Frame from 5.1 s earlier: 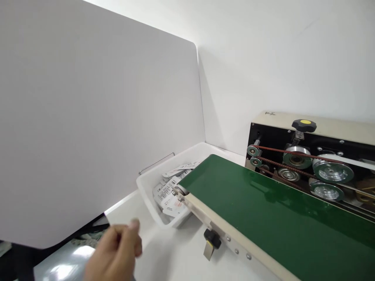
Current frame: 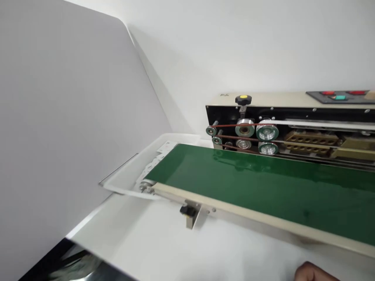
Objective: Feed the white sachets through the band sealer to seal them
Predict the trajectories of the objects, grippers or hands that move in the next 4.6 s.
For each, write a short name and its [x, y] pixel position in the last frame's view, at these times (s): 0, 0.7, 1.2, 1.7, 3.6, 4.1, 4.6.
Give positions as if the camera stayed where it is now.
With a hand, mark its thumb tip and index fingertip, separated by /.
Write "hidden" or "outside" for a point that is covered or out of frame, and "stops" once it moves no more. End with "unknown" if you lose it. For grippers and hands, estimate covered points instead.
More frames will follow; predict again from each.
white plastic bin with wire handle: [149, 168] [147, 170] [144, 179] [185, 222] hidden hidden hidden

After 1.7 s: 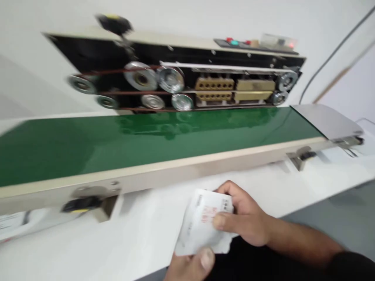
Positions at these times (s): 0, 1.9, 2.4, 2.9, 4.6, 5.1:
white sachet with red print: hidden [297, 104] [300, 101] [290, 99] stops
white sachet with red print: hidden hidden hidden hidden [306, 114] [289, 101]
right hand: [218, 222]/[222, 206] [301, 101]/[305, 94] [302, 96]/[306, 93] [297, 103]/[315, 85] [311, 110]/[320, 100] [292, 99]/[294, 94]

